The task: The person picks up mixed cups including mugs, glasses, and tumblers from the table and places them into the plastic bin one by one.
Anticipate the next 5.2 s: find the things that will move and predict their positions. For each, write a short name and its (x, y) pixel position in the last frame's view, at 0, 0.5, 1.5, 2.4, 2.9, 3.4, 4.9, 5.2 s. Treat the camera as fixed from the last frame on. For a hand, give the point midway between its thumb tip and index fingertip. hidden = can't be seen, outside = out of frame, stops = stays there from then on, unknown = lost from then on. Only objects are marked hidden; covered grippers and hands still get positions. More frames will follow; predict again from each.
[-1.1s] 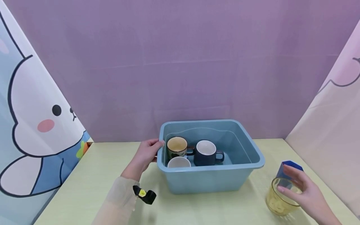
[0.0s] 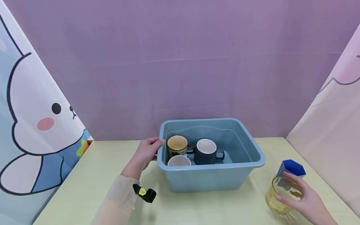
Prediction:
yellow translucent glass: (283, 196) (283, 195) (284, 193) (281, 187) (281, 183) (282, 180) (281, 170) (282, 167)
right hand: (279, 184) (281, 186) (282, 185) (281, 180) (281, 176) (281, 172) (282, 163) (282, 159)

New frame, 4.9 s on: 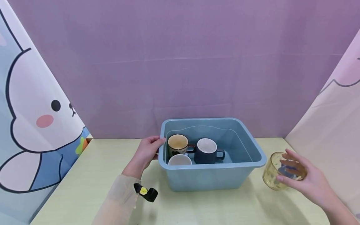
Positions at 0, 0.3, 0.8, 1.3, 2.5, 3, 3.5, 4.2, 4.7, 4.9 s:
yellow translucent glass: (282, 171) (283, 168) (284, 164) (287, 158) (287, 146) (281, 144) (275, 144) (269, 144) (265, 143) (264, 143)
right hand: (283, 163) (283, 159) (284, 155) (285, 150) (283, 139) (277, 137) (272, 134) (267, 133) (263, 135) (261, 135)

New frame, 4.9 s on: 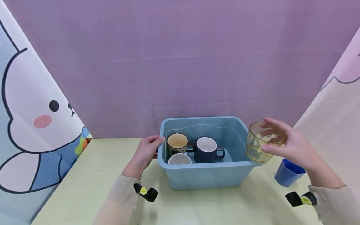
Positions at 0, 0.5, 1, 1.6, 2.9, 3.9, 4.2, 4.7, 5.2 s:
yellow translucent glass: (264, 142) (259, 140) (249, 140) (238, 143) (217, 147) (211, 152) (211, 154) (210, 155) (209, 156)
right hand: (261, 134) (255, 132) (246, 131) (235, 137) (213, 143) (210, 151) (210, 153) (211, 155) (210, 157)

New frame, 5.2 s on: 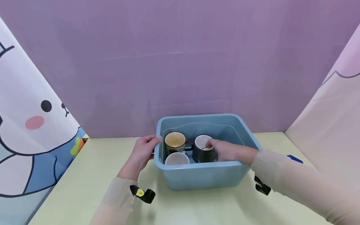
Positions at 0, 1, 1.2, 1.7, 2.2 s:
right hand: (208, 157) (206, 156) (205, 156) (201, 151) (202, 152)

